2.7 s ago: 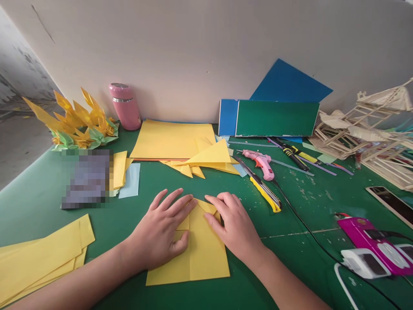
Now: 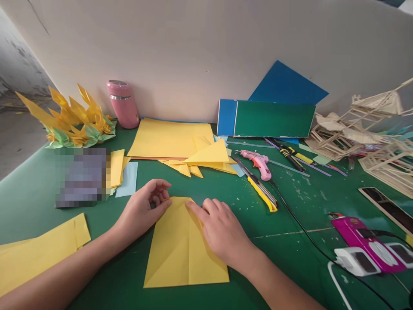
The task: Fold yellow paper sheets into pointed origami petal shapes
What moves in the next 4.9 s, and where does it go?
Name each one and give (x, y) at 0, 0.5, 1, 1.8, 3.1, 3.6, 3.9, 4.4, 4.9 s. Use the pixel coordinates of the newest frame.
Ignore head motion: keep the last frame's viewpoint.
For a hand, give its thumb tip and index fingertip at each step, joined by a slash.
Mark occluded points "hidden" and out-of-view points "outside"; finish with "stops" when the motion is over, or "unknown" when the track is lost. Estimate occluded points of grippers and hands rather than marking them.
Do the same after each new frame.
left hand: (171, 199)/(169, 190) (167, 206)/(173, 212) (170, 215)/(183, 215) (171, 218)/(185, 217) (171, 215)/(175, 222) (170, 220)/(175, 221) (167, 220)/(169, 223) (172, 212)/(161, 209) (175, 221)/(179, 222)
right hand: (207, 222)/(186, 203) (205, 220)/(185, 203) (205, 220)/(186, 201) (205, 220)/(184, 202) (205, 218)/(186, 199) (205, 219)/(186, 200) (206, 219)/(185, 200) (206, 219)/(186, 198) (207, 218)/(191, 196)

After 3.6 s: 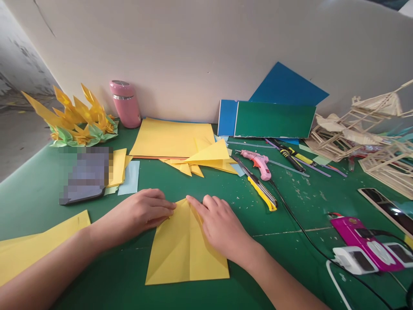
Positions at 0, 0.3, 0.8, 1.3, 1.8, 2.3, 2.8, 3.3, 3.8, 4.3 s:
creased yellow origami paper: (188, 239) (189, 240) (188, 239) (189, 240) (189, 241) (197, 242) (212, 232) (208, 217) (196, 214) (190, 217)
left hand: (171, 217)/(176, 218) (168, 217)/(170, 220) (173, 209)/(162, 207) (176, 219)/(180, 220) (178, 216)/(179, 222) (177, 221)/(184, 224) (181, 258)/(198, 238) (180, 237)/(191, 238) (180, 244)/(198, 242) (192, 249)/(201, 247)
right hand: (205, 217)/(187, 198) (206, 217)/(186, 199) (207, 217)/(187, 197) (207, 216)/(191, 194) (207, 216)/(191, 195) (212, 208)/(193, 200) (203, 214)/(186, 205) (206, 244)/(192, 235) (219, 236)/(204, 237) (234, 218)/(215, 220)

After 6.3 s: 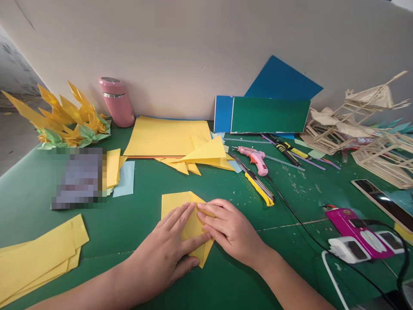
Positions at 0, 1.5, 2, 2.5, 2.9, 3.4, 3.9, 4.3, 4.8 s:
left hand: (192, 255)/(213, 233) (198, 247)/(198, 217) (192, 230)/(194, 210) (191, 230)/(196, 206) (191, 230)/(196, 206) (191, 230)/(198, 207) stops
right hand: (206, 223)/(193, 216) (206, 227)/(191, 216) (206, 227)/(192, 218) (206, 227)/(191, 216) (206, 227)/(192, 217) (206, 227)/(192, 216) (204, 226)/(197, 220) (202, 229)/(197, 223) (203, 228)/(196, 226)

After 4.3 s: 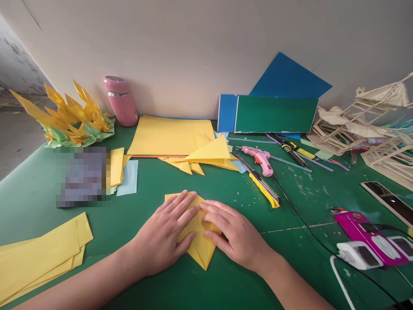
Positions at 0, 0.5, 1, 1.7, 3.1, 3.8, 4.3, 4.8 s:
left hand: (194, 231)/(200, 209) (194, 231)/(200, 209) (191, 229)/(196, 224) (192, 228)/(194, 226) (190, 228)/(194, 224) (191, 228)/(193, 225) (185, 211)/(181, 192) (178, 200)/(177, 194)
right hand: (205, 230)/(201, 224) (207, 229)/(199, 226) (207, 229)/(198, 225) (222, 212)/(217, 221) (233, 204)/(226, 217) (200, 216)/(195, 205) (195, 220)/(194, 195) (194, 226)/(194, 207)

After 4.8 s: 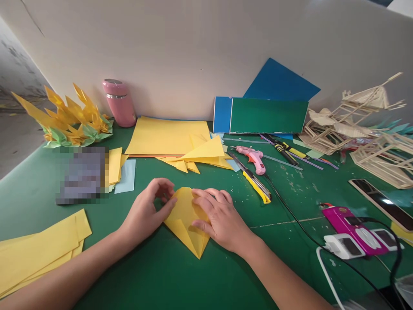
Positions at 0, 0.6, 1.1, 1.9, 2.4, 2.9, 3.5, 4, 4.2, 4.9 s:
left hand: (174, 196)/(173, 191) (184, 217)/(194, 214) (184, 223)/(197, 215) (184, 224)/(198, 220) (185, 224)/(195, 222) (186, 225)/(198, 219) (186, 223)/(199, 222) (185, 222)/(196, 220) (186, 222)/(195, 222) (180, 224)/(189, 223)
right hand: (188, 221)/(190, 204) (193, 218)/(190, 203) (196, 223)/(191, 203) (195, 223)/(190, 202) (195, 222)/(190, 201) (195, 222)/(191, 201) (184, 217)/(183, 192) (189, 206)/(186, 189) (188, 210)/(185, 190) (186, 212)/(186, 189)

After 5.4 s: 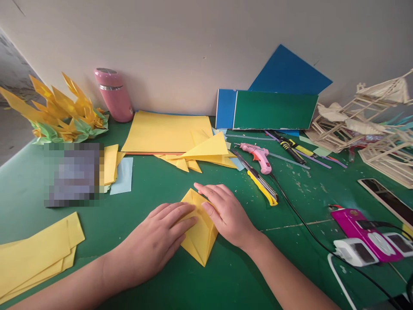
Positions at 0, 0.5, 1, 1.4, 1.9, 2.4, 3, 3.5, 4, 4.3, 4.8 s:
creased yellow origami paper: (197, 225) (197, 226) (191, 228) stops
left hand: (183, 231)/(199, 223) (181, 232)/(201, 220) (186, 225)/(196, 216) (186, 224)/(197, 214) (185, 223)/(195, 214) (185, 223)/(194, 213) (185, 223)/(196, 210) (184, 225)/(198, 202) stops
right hand: (205, 200)/(192, 185) (201, 218)/(197, 192) (212, 198)/(204, 194) (213, 199)/(200, 202) (212, 199)/(200, 203) (212, 199)/(201, 203) (211, 200)/(200, 206) (210, 201)/(200, 206) (216, 200)/(203, 207) (212, 203)/(192, 195) (207, 203)/(187, 193)

